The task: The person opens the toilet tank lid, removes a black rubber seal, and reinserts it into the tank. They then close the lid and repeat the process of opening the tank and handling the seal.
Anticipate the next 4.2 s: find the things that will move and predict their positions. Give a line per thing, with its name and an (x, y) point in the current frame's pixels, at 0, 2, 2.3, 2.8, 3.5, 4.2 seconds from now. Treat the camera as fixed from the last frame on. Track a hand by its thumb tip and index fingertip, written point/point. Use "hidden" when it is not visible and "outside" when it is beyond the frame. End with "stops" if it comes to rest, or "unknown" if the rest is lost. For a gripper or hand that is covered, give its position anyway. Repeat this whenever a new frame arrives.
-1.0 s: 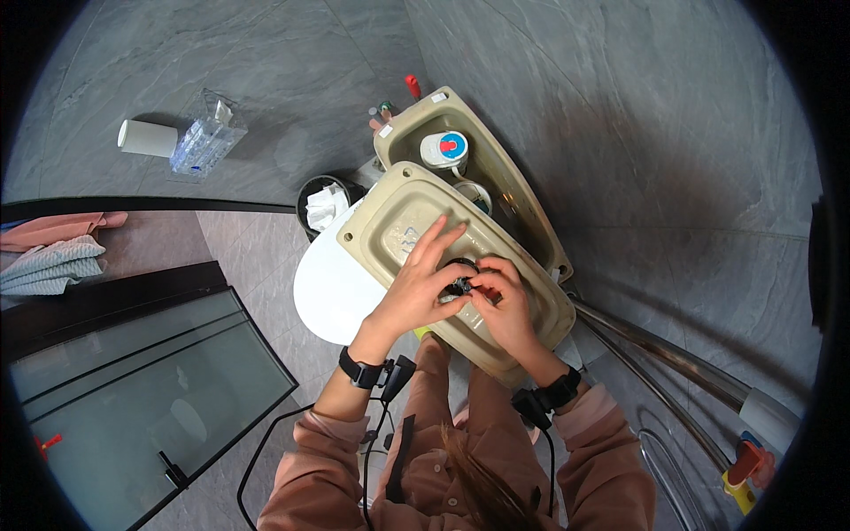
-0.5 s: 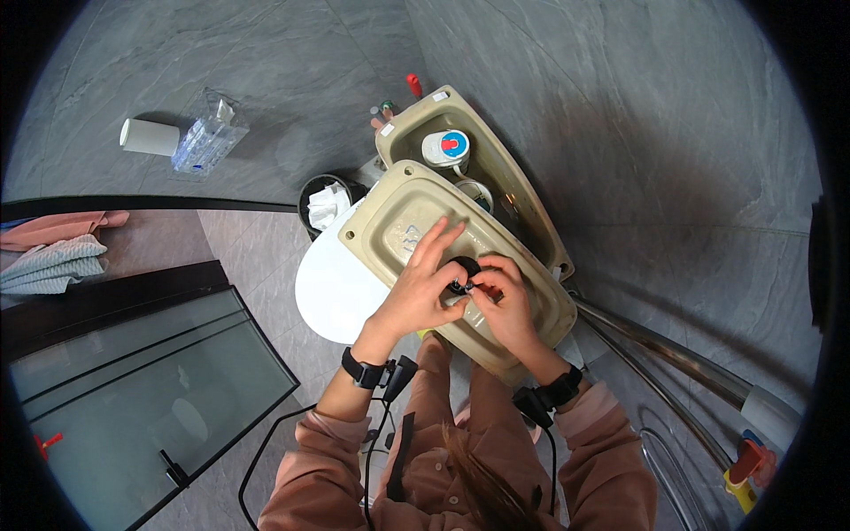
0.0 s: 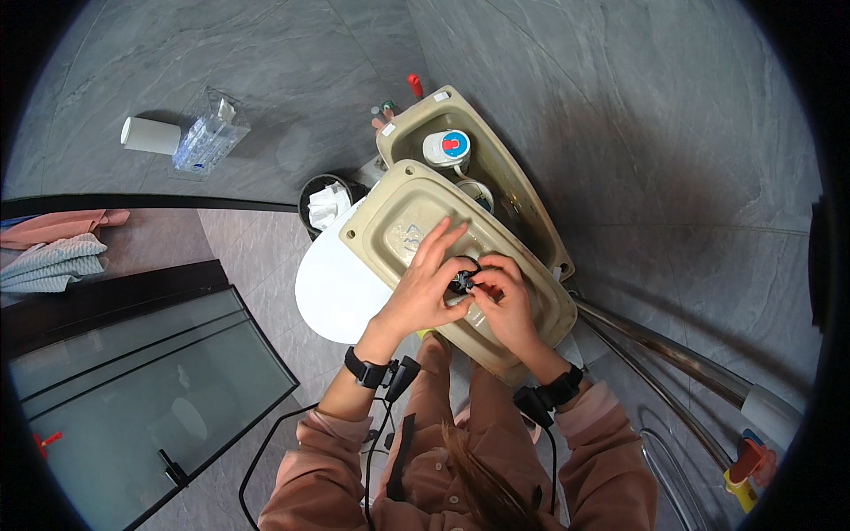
left hand: (466, 298)/(464, 278) (453, 282)/(451, 278) stops
right hand: (474, 290)/(476, 281) (464, 286)/(469, 264) (463, 288)/(472, 270) (463, 288)/(468, 275) (463, 287)/(469, 272) (492, 243)/(509, 212)

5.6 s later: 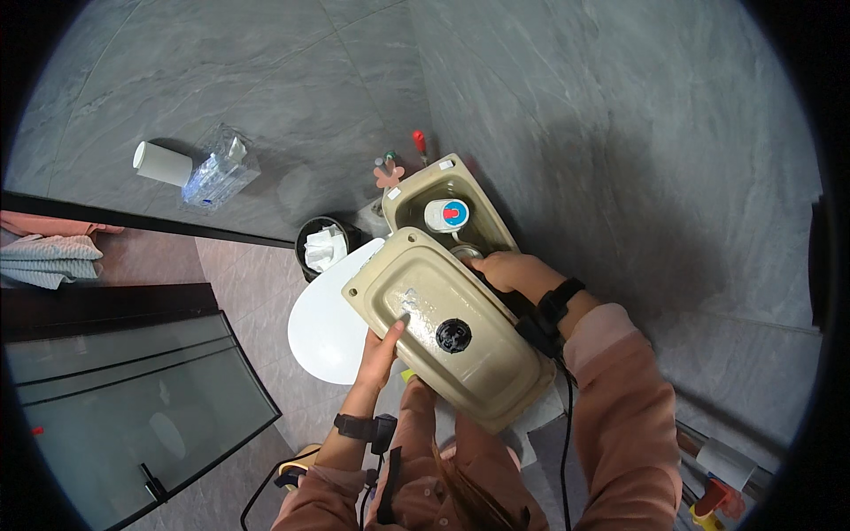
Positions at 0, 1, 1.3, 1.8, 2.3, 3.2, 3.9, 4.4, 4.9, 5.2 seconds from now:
toilet tank lid: (450, 329) (453, 329) (452, 328) (454, 327) (384, 359) (360, 365) (352, 372) (352, 370) stops
left hand: (400, 320)/(394, 310) (409, 322)/(401, 306) (410, 322)/(411, 314) (444, 352)/(439, 338) (358, 390)/(362, 375) (334, 395)/(340, 383) (326, 398)/(333, 386) (328, 398)/(330, 387) (330, 393)/(336, 381) (331, 392)/(337, 380)
right hand: (500, 277)/(471, 264) (471, 232)/(461, 223) (474, 236)/(465, 217) (489, 285)/(494, 286) (481, 302)/(472, 289) (474, 278)/(468, 268) (477, 274)/(466, 263) (461, 288)/(460, 258) (468, 281)/(467, 254) (481, 271)/(486, 263)

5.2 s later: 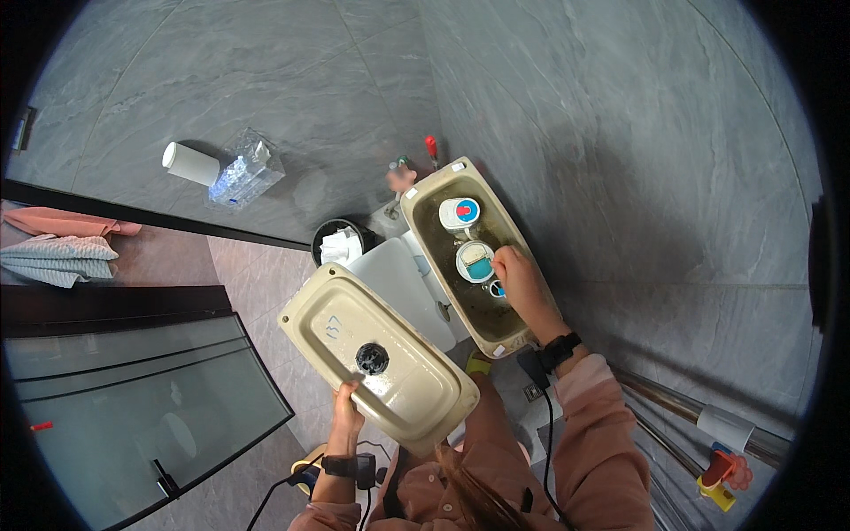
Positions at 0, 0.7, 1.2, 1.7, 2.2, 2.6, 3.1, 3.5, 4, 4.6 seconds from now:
toilet tank lid: (376, 357) (378, 355) (379, 354) (378, 357) (377, 356) (381, 355) (385, 350) (373, 374) (282, 415) (387, 356)
left hand: (351, 382)/(356, 371) (352, 379)/(355, 369) (353, 378)/(356, 368) (355, 380)/(353, 369) (353, 378)/(350, 363) (358, 375)/(357, 360) (360, 362)/(361, 349) (334, 365)/(351, 346) (289, 347)/(334, 360) (273, 318)/(307, 299)
right hand: (491, 264)/(496, 257) (482, 299)/(478, 278) (479, 293)/(478, 272) (510, 315)/(510, 312) (532, 332)/(539, 332) (524, 349)/(533, 343) (465, 421)/(449, 407) (417, 452)/(392, 444) (342, 460)/(296, 416) (521, 418)/(536, 361)

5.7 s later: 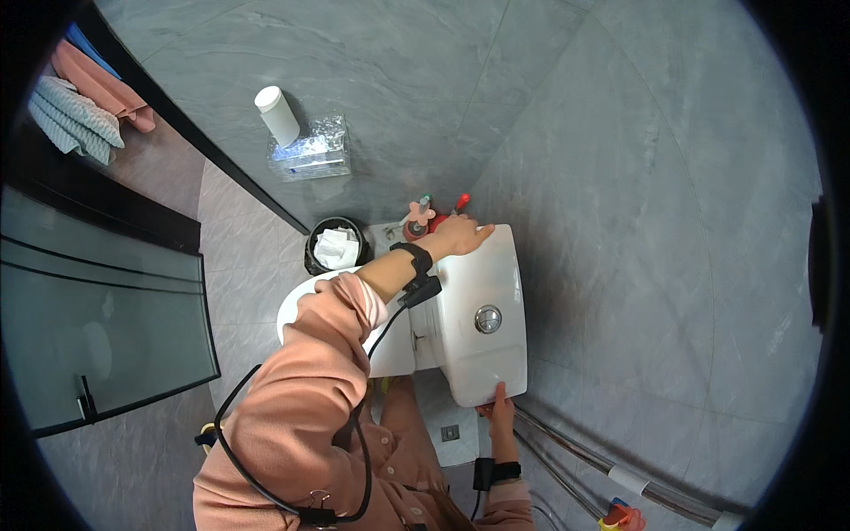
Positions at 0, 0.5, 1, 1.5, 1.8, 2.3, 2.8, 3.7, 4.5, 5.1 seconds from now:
left hand: (492, 229)/(472, 233) (493, 237)/(472, 236) (492, 240)/(471, 235) (490, 245)/(470, 238) (482, 245)/(466, 234) (405, 261)/(400, 242) (378, 277)/(379, 263) (373, 292)/(380, 280) unknown
right hand: (503, 382)/(489, 387) (501, 380)/(486, 389) (499, 380)/(486, 392) (498, 382)/(485, 397) (491, 383)/(483, 403) (479, 331)/(478, 317) (479, 328)/(476, 318) (492, 381)/(500, 362) (488, 400)/(501, 383) (497, 386)/(521, 376)

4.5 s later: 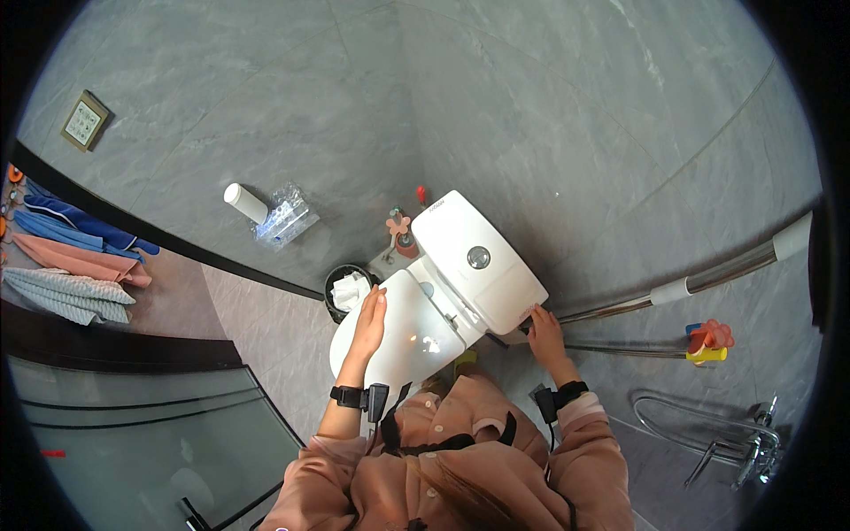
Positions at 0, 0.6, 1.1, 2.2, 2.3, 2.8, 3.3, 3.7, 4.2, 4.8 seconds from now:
toilet tank lid: (478, 260) (477, 262) (473, 267) (472, 260) (470, 260) (449, 275) (438, 296) (448, 301) stops
right hand: (532, 330)/(533, 309) (532, 313)/(549, 294) (523, 303)/(537, 299) (529, 297)/(538, 293) (526, 298)/(536, 293) (498, 330)/(511, 315) (487, 355)/(485, 340) (493, 370)/(485, 363) (493, 376)/(487, 370) (501, 377)/(492, 374)

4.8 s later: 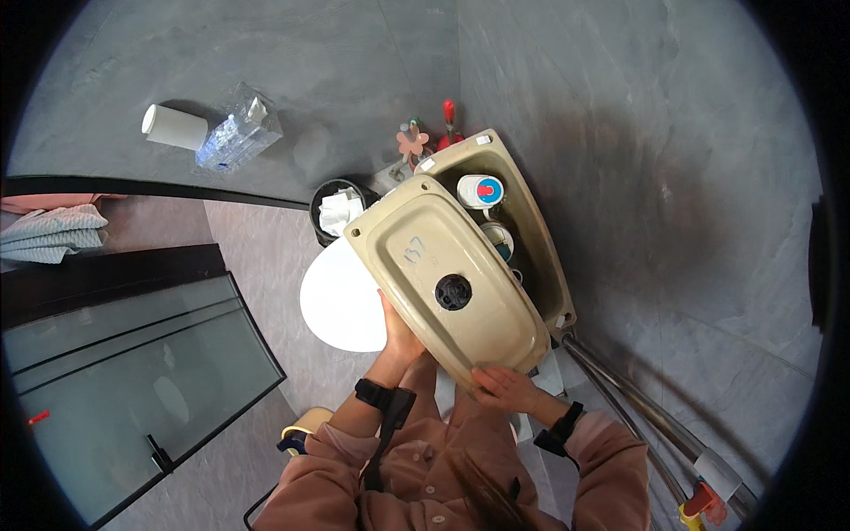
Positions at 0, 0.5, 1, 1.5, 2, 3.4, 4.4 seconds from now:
right hand: (485, 394)/(476, 390) (484, 392)/(474, 387) (482, 391)/(470, 386) (480, 392)/(469, 387) (481, 392)/(468, 386) (457, 308)/(471, 290) (452, 307)/(465, 288)

